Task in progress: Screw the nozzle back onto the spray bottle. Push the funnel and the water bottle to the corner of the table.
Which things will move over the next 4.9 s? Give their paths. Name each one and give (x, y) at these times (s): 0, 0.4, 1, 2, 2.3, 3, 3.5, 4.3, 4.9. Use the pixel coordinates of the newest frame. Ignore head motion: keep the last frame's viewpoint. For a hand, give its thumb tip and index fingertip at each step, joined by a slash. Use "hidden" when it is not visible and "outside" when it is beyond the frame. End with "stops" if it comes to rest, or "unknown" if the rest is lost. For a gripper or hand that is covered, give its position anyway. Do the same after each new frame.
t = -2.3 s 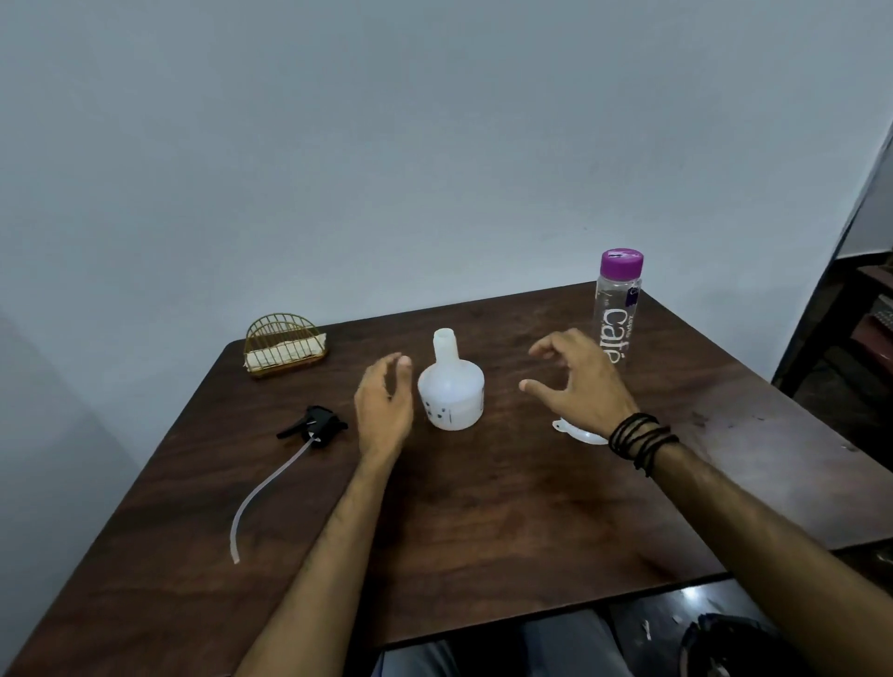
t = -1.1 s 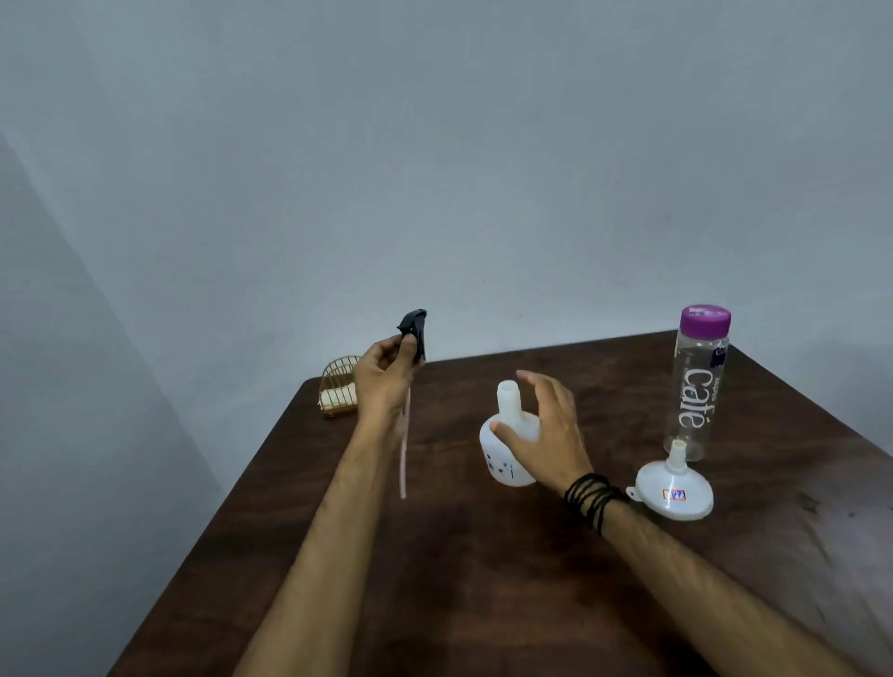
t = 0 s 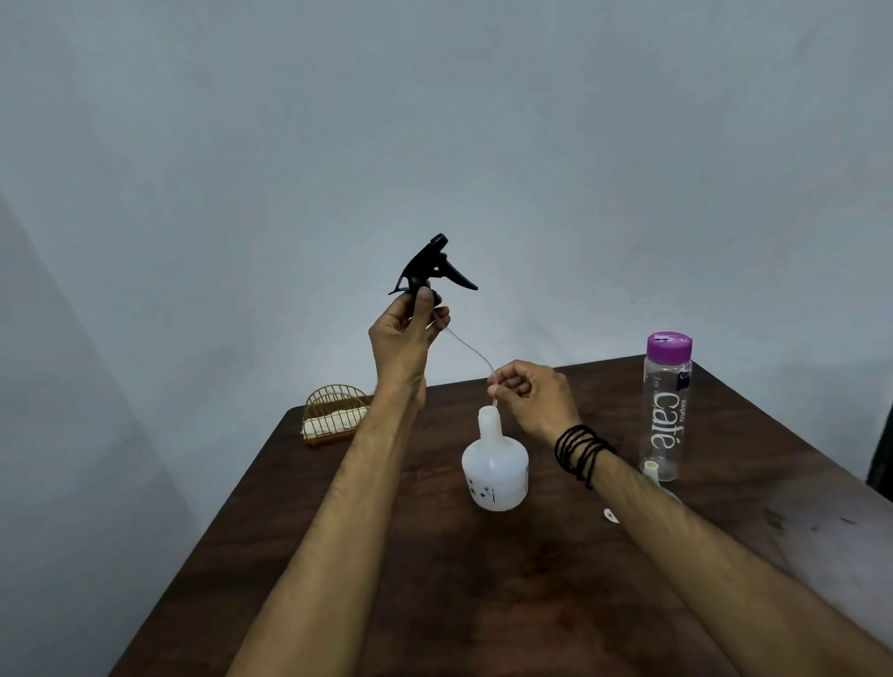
black spray nozzle with tube: (428, 268) (437, 290) (486, 380) (497, 388) (495, 389) (496, 392) (496, 393) (468, 388) (455, 392)
white plastic spray bottle: (495, 469) (495, 469) (493, 476) (496, 473) (498, 473) (496, 473) (497, 475) (478, 462) (455, 468)
left hand: (425, 294)/(433, 292) (437, 314)/(442, 315) (492, 401)/(482, 402) (486, 413)/(486, 406) (496, 414)/(498, 405) (486, 415)/(491, 410) (488, 415)/(492, 409) (478, 434)/(465, 420) (602, 487)/(575, 458)
right hand: (494, 389)/(492, 386) (484, 401)/(487, 402) (475, 431)/(482, 442) (478, 442)/(481, 431) (479, 444)/(479, 427) (476, 439)/(482, 426) (477, 440)/(480, 431) (471, 471)/(492, 428) (634, 413)/(642, 411)

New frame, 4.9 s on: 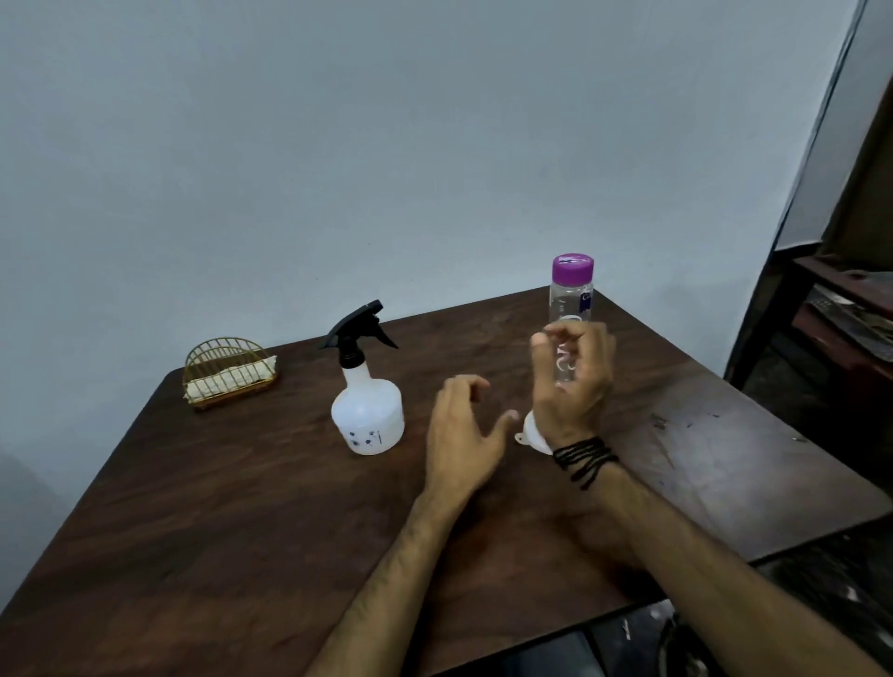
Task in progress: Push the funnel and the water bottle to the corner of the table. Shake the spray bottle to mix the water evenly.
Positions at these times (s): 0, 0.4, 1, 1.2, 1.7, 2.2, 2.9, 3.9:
black spray nozzle with tube: (357, 329) (357, 329) (357, 329) (357, 329) (357, 329) (357, 329) (357, 329) (375, 338)
white plastic spray bottle: (367, 413) (367, 413) (367, 413) (367, 413) (367, 413) (367, 413) (367, 413) (394, 424)
white funnel: (534, 433) (561, 417) (521, 338) (519, 320) (514, 308) stops
clear water bottle with purple cap: (569, 314) (570, 322) (569, 278) (570, 267) (567, 258) stops
left hand: (513, 414)/(487, 388) (588, 436)/(561, 405) (539, 351)/(512, 333) (537, 331)/(502, 321) (534, 316)/(487, 301) (522, 346)/(480, 337) (452, 455)/(449, 421) (436, 441)/(381, 401)
right hand: (542, 336)/(549, 334) (544, 370)/(574, 343) (550, 329)/(569, 315) (550, 324)/(570, 311) (545, 308)/(571, 296) (546, 320)/(601, 285) (460, 369)/(470, 351) (353, 401)/(386, 335)

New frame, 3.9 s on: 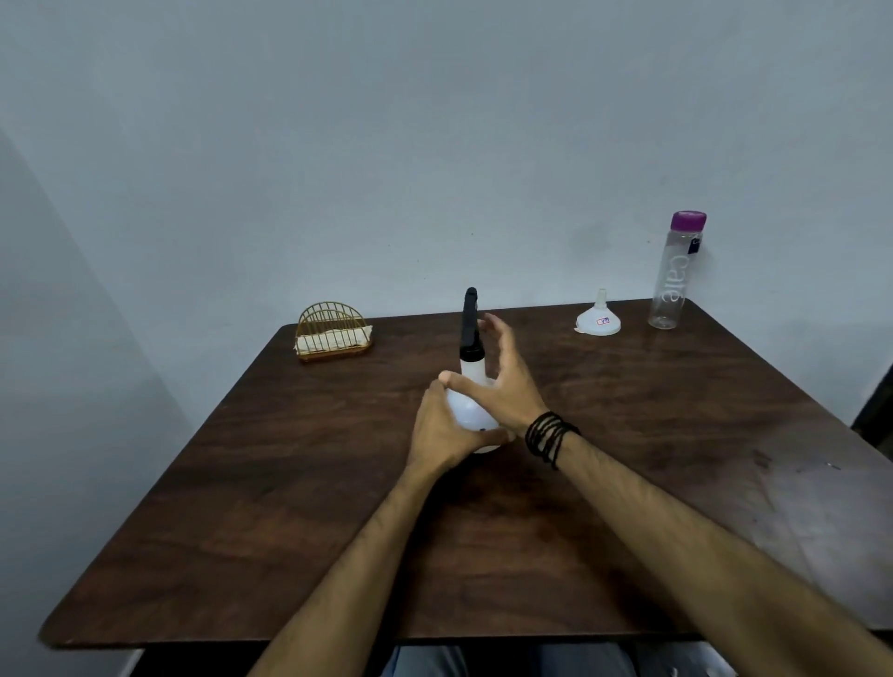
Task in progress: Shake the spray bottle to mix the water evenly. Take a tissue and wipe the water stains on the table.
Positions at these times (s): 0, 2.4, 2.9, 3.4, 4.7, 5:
black spray nozzle with tube: (470, 321) (570, 313) (536, 271) (532, 248) stops
white plastic spray bottle: (473, 405) (614, 398) (542, 335) (542, 308) (535, 308) (535, 308)
left hand: (514, 428)/(464, 382) (665, 418)/(594, 399) (561, 356)/(535, 328) (561, 327)/(527, 293) (344, 366)/(312, 363) (344, 365)/(309, 359)

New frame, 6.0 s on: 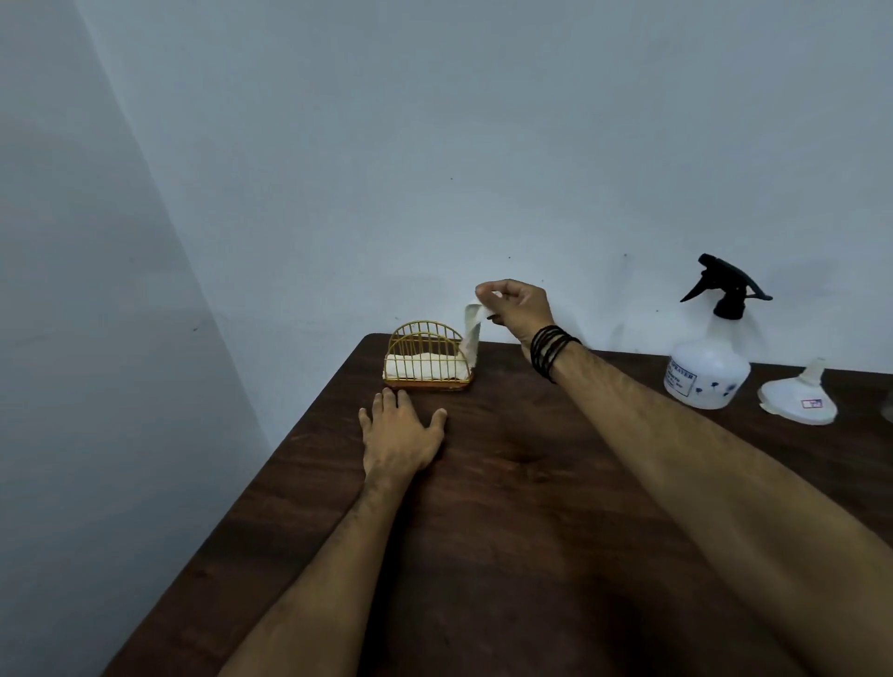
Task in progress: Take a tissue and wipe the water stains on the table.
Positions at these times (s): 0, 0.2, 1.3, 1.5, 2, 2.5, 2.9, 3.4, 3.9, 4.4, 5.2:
white tissue: (472, 332) (515, 364) (630, 491) (680, 518) (650, 530) (561, 540) (555, 440) (536, 455) (521, 534) (522, 528) (535, 534)
left hand: (440, 406)/(398, 389) (442, 404)/(406, 396) (596, 460)/(592, 473) (531, 470)/(515, 453) (501, 469)/(462, 434) (489, 470)/(463, 434) stops
right hand: (477, 294)/(478, 294) (497, 300)/(499, 303) (634, 470)/(633, 456) (676, 489)/(691, 495) (644, 571)/(626, 530) (551, 629)/(540, 535) (536, 473)/(538, 435) (573, 483)/(520, 449) (539, 533)/(522, 531) (530, 528)/(516, 524) (541, 532)/(527, 521)

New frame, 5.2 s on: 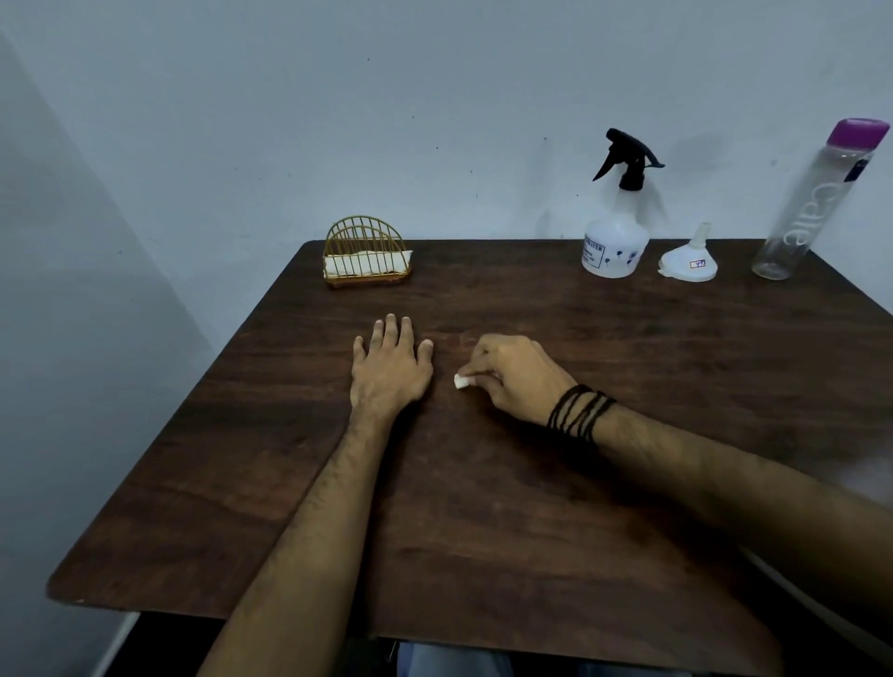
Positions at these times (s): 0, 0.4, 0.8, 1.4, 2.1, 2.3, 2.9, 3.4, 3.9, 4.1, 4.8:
white tissue: (463, 380) (441, 325) (471, 389) (457, 353) (449, 382) (459, 350) (510, 392) (513, 424) (494, 471) (572, 390) (570, 340)
left hand: (425, 340)/(402, 316) (419, 340)/(403, 316) (418, 339)/(401, 316) (420, 340)/(402, 316) (420, 340)/(402, 316) (421, 340)/(403, 316) (425, 349)/(401, 325) (430, 356)/(402, 331) (431, 356)/(401, 332) (434, 358)/(402, 333) (455, 357)/(419, 330)
right hand: (467, 376)/(457, 371) (449, 325)/(442, 320) (463, 381)/(453, 383) (473, 357)/(456, 348) (476, 384)/(449, 383) (477, 351)/(453, 346) (542, 389)/(513, 389) (505, 430)/(500, 424) (498, 471)/(491, 464) (577, 393)/(570, 390) (575, 345)/(570, 345)

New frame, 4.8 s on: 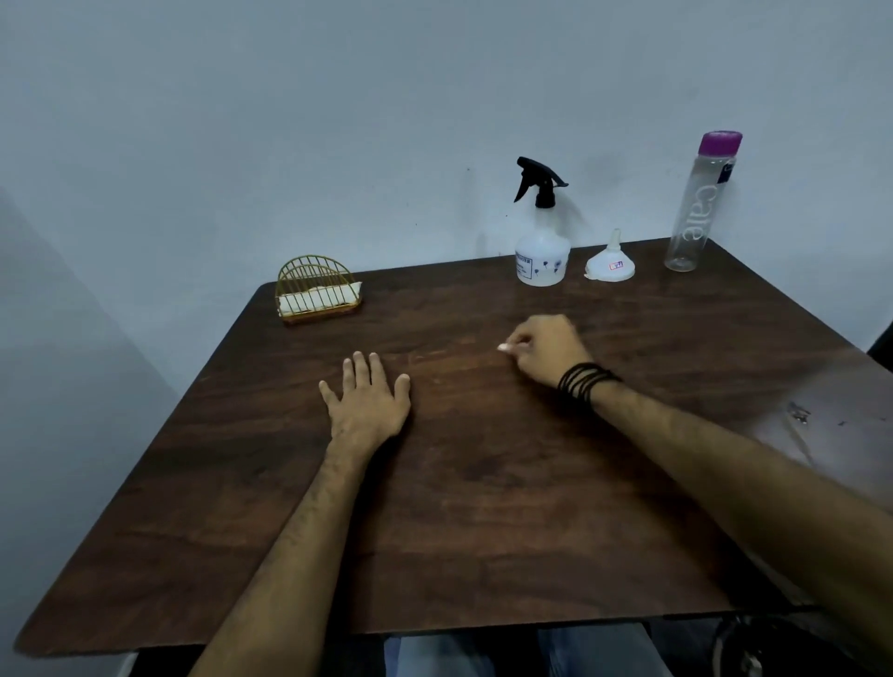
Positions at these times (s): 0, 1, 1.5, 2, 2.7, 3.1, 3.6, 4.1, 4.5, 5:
white tissue: (505, 346) (370, 357) (422, 341) (539, 333) (577, 322) (428, 375) (476, 336) (532, 439) (546, 393) (601, 406)
left hand: (403, 374)/(370, 354) (361, 373)/(342, 351) (360, 373)/(341, 351) (401, 382)/(361, 359) (445, 369)/(413, 342) (408, 358)/(400, 336) (410, 357)/(399, 334) (432, 371)/(399, 348) (450, 380)/(414, 354) (501, 400)/(458, 368)
right hand: (510, 350)/(506, 351) (371, 356)/(374, 357) (422, 342)/(422, 343) (537, 336)/(539, 335) (576, 323)/(577, 324) (418, 379)/(419, 379) (484, 331)/(476, 336) (523, 432)/(517, 432) (547, 394)/(545, 396) (622, 397)/(614, 390)

